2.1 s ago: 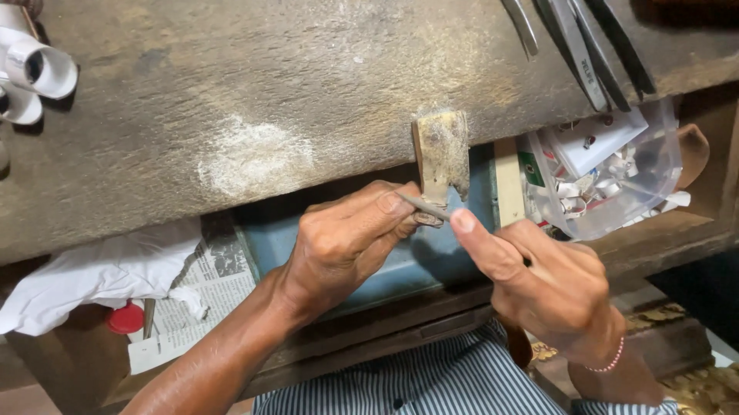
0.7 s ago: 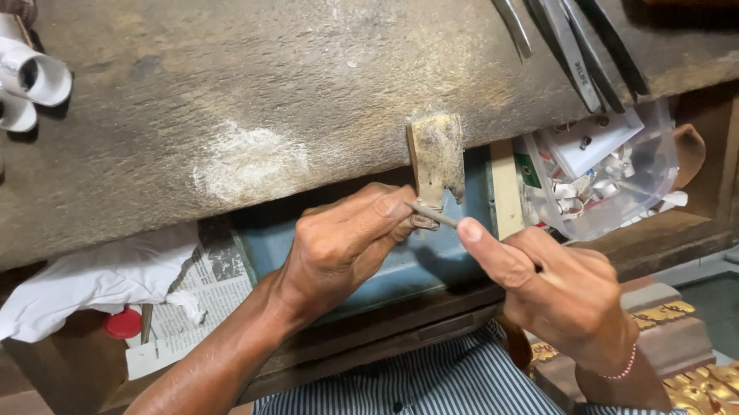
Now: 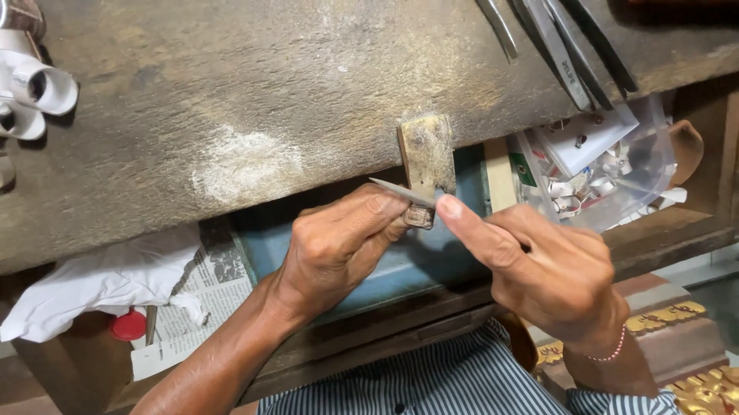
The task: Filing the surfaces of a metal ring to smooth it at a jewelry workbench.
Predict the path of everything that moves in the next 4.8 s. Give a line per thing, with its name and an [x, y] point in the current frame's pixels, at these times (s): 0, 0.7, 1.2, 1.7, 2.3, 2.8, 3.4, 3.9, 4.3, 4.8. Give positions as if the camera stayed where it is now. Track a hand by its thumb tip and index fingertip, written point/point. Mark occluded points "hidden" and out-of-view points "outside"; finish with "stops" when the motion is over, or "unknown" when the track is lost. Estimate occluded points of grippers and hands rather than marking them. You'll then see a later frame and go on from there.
wide patterned silver ring: [419, 216] [422, 217] [419, 216] [424, 218] [431, 228] [432, 230] [431, 225] [433, 230] [430, 238] [425, 233]
slim metal hand file: [411, 196] [430, 218] [412, 203] [432, 225] [447, 245] [445, 249] [444, 233] [443, 219] [425, 225] [430, 214]
left hand: [406, 221]/[415, 204] [409, 222]/[410, 203] [409, 221]/[415, 203] [425, 229]/[433, 220] [430, 239]/[452, 210] [429, 239]/[453, 219] [427, 241]/[450, 220] [433, 257]/[439, 239] [433, 267]/[436, 222] [438, 267]/[421, 235]
right hand: [512, 221]/[451, 204] [515, 234]/[463, 229] [510, 222]/[449, 209] [447, 245]/[454, 218] [457, 250]/[463, 236] [444, 258]/[462, 242] [451, 242]/[463, 222] [453, 229]/[457, 211] [445, 228]/[445, 220] [447, 228]/[452, 219]

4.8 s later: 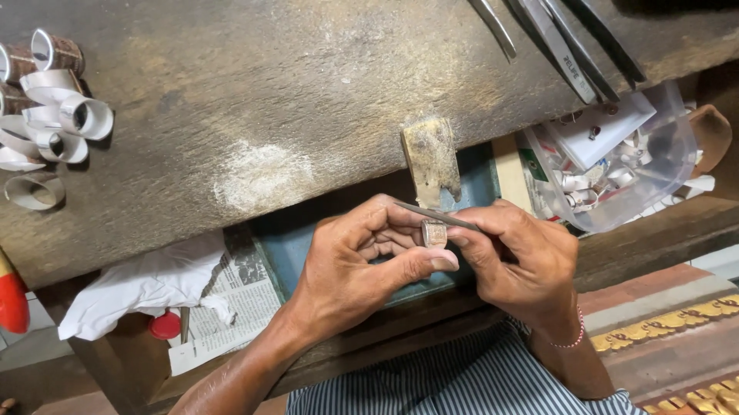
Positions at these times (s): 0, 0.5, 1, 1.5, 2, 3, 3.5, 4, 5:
wide patterned silver ring: [434, 234] [431, 239] [429, 236] [424, 220] stops
slim metal hand file: [439, 216] [445, 230] [443, 222] [432, 210] [444, 219] [440, 223] [437, 222] [425, 209] [398, 196]
left hand: [447, 267]/[430, 236] [451, 272]/[426, 226] [440, 264]/[412, 225] [432, 236]/[405, 210] [419, 226]/[421, 211] [413, 225]/[417, 209] [412, 224]/[415, 216] [409, 225]/[415, 217] [417, 223]/[419, 213]
right hand: [455, 229]/[461, 220] [460, 248]/[455, 238] [455, 241]/[454, 228] [481, 242]/[471, 217] [510, 242]/[479, 226] [521, 248]/[471, 235] [515, 241]/[464, 231] [513, 234]/[454, 221] [489, 218]/[437, 204]

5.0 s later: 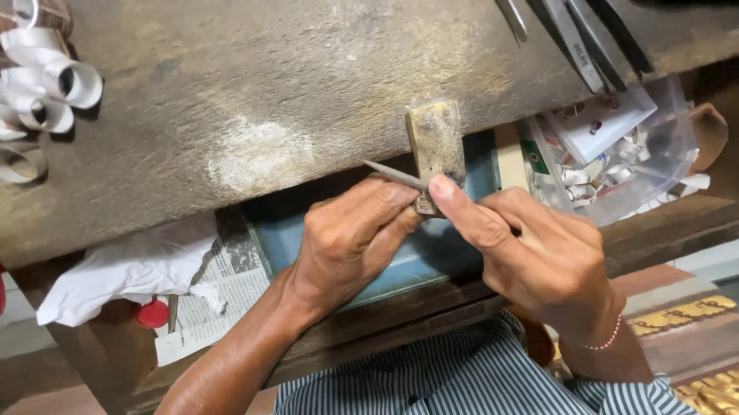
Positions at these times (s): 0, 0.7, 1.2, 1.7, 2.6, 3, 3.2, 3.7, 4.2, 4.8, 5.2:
wide patterned silver ring: [428, 204] [430, 203] [430, 204] [430, 204] [427, 205] [428, 205] [430, 202] [419, 236] [406, 226] [391, 215] [375, 203]
slim metal hand file: [403, 178] [443, 212] [438, 210] [423, 204] [415, 189] [419, 193] [475, 176] [458, 147] stops
left hand: [422, 206]/[424, 196] [422, 206]/[423, 189] [422, 202]/[425, 187] [420, 204]/[419, 195] [423, 204]/[421, 193] [425, 204]/[423, 192] [426, 210]/[421, 194] [409, 241]/[448, 217] [394, 229]/[439, 206] [385, 216]/[435, 204] [374, 214]/[398, 178]
right hand: [495, 201]/[443, 186] [519, 233]/[475, 223] [518, 234]/[473, 218] [494, 233]/[459, 210] [501, 218]/[450, 192] [511, 223]/[455, 199] [534, 223]/[533, 207] [479, 188]/[489, 150] stops

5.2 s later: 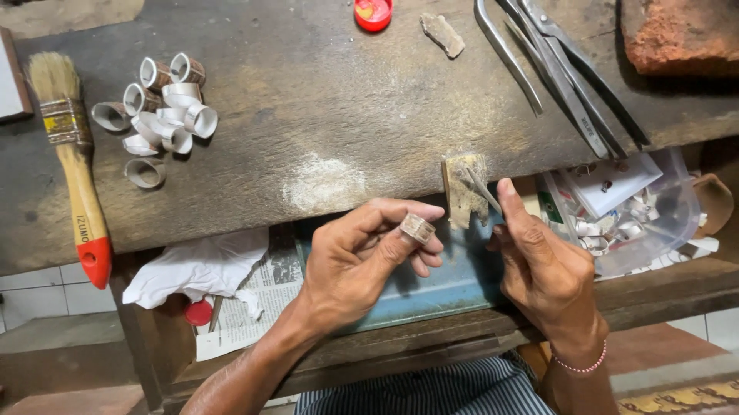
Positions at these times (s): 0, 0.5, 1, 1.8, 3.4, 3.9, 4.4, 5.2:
wide patterned silver ring: [417, 229] [392, 233] [395, 234] [311, 169] [426, 300] [375, 287] [239, 197] [263, 185]
slim metal hand file: [485, 191] [487, 192] [486, 193] [487, 193] hidden [470, 93] [458, 102] [457, 100]
left hand: [416, 237]/[436, 212] [404, 226]/[410, 210] [402, 228]/[412, 214] [305, 174]/[331, 155] [428, 328]/[426, 298] [375, 312]/[386, 298] [273, 223]/[217, 170] [285, 219]/[248, 159]

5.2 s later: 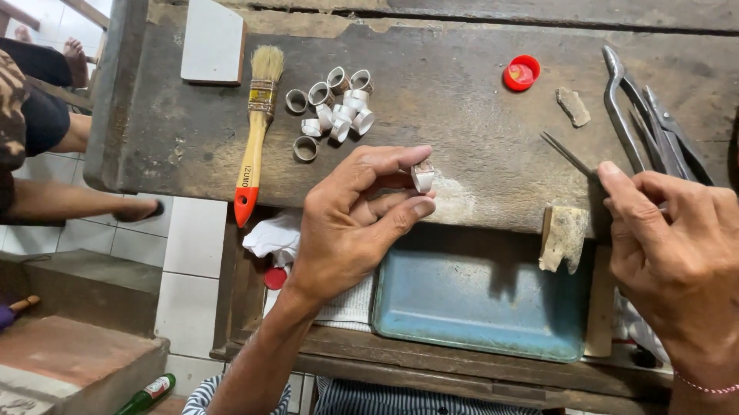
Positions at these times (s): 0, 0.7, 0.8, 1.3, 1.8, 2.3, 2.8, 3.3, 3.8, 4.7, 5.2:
wide patterned silver ring: [423, 176] [427, 183] [428, 183] [437, 188] [437, 189] [439, 191] [442, 196] [463, 203] [447, 197] [563, 206] [580, 213]
slim metal hand file: [573, 158] [573, 158] [571, 164] [569, 174] [568, 173] [567, 173] [567, 176] [566, 172] [565, 174] [587, 216] [614, 235]
left hand: [427, 208]/[421, 154] [432, 209]/[427, 159] [433, 211]/[429, 160] [444, 220]/[437, 166] [447, 225]/[439, 168] [448, 222]/[441, 170] [435, 205]/[443, 174] [462, 235]/[455, 209] [456, 228]/[454, 176] [568, 224]/[580, 190] [582, 230]/[600, 195]
right hand: [615, 189]/[605, 164] [614, 190]/[602, 169] [616, 191]/[602, 172] [628, 190]/[603, 175] [619, 191]/[603, 174] [621, 191]/[603, 174] [627, 192]/[604, 179] [659, 190]/[601, 174] [653, 190]/[599, 171] [614, 264]/[617, 234] [625, 287]/[642, 251]

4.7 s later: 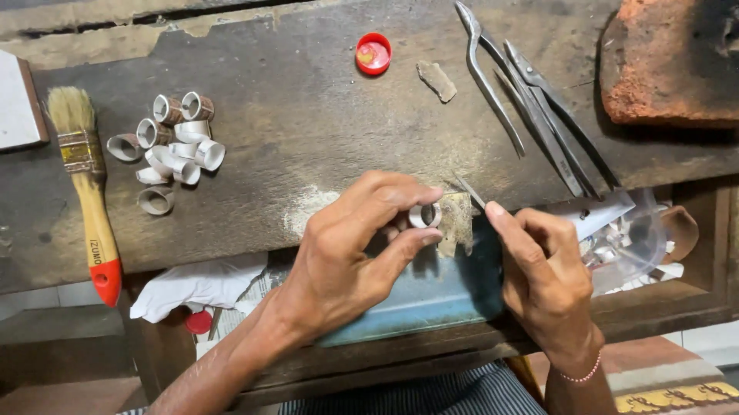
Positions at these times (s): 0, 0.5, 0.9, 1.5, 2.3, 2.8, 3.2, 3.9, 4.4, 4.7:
wide patterned silver ring: [425, 216] [449, 211] [446, 211] [456, 221] stops
slim metal hand file: [473, 194] [503, 205] [482, 229] [468, 237] [473, 234] [469, 225] [466, 232] [475, 233] stops
left hand: [434, 232]/[437, 196] [457, 227]/[462, 190] [459, 228]/[458, 194] [468, 237]/[458, 203] [467, 231]/[457, 204] [464, 233]/[452, 205] [466, 226]/[460, 202] stops
right hand: [507, 235]/[499, 211] [521, 253]/[526, 220] [514, 275]/[506, 246] [519, 283]/[493, 259] [528, 269]/[503, 246] [503, 264]/[500, 237] [524, 256]/[495, 236] [546, 254]/[506, 238] stops

